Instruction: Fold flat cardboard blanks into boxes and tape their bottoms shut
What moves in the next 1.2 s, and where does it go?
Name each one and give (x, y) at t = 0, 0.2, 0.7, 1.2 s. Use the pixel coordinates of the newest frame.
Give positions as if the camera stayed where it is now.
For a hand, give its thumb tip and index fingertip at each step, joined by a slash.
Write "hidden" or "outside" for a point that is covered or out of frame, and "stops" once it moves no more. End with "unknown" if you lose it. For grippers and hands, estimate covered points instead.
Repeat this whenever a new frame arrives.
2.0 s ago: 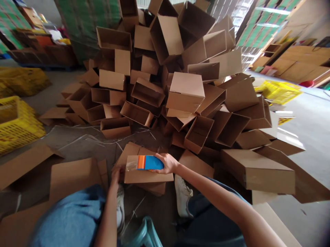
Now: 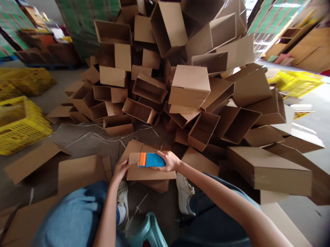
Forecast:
left hand: (132, 161)/(131, 160) (131, 161)/(130, 161) (124, 154)/(127, 153) (128, 149)/(131, 156)

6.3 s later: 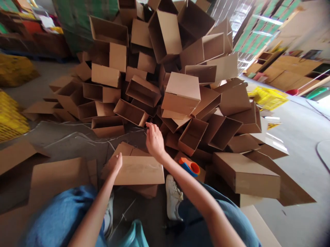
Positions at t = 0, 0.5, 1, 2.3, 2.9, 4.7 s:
right hand: (148, 131)/(145, 124) (120, 151)/(124, 140) (119, 151)/(123, 143) (140, 149)/(139, 141) (144, 151)/(143, 144) (156, 169)/(156, 165)

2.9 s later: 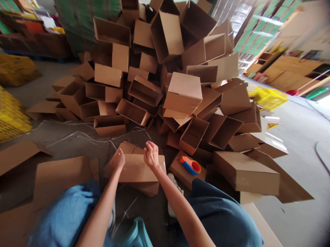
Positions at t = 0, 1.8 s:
right hand: (147, 148)/(146, 142) (159, 166)/(158, 163)

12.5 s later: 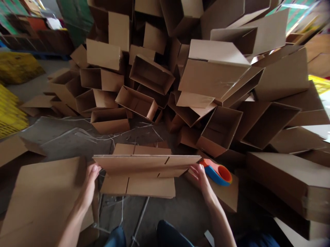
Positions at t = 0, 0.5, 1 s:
left hand: (95, 163)/(102, 161) (106, 159)/(107, 154) (112, 164)/(99, 151)

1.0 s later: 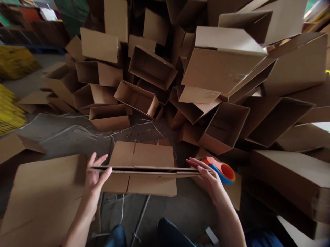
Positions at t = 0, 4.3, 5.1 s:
cardboard box blank with open flaps: (147, 171) (143, 145) (145, 148)
left hand: (110, 165)/(96, 151) (118, 140)/(120, 138) (115, 142)/(118, 140)
right hand: (198, 165)/(190, 158) (163, 145)/(167, 132) (166, 136)/(167, 134)

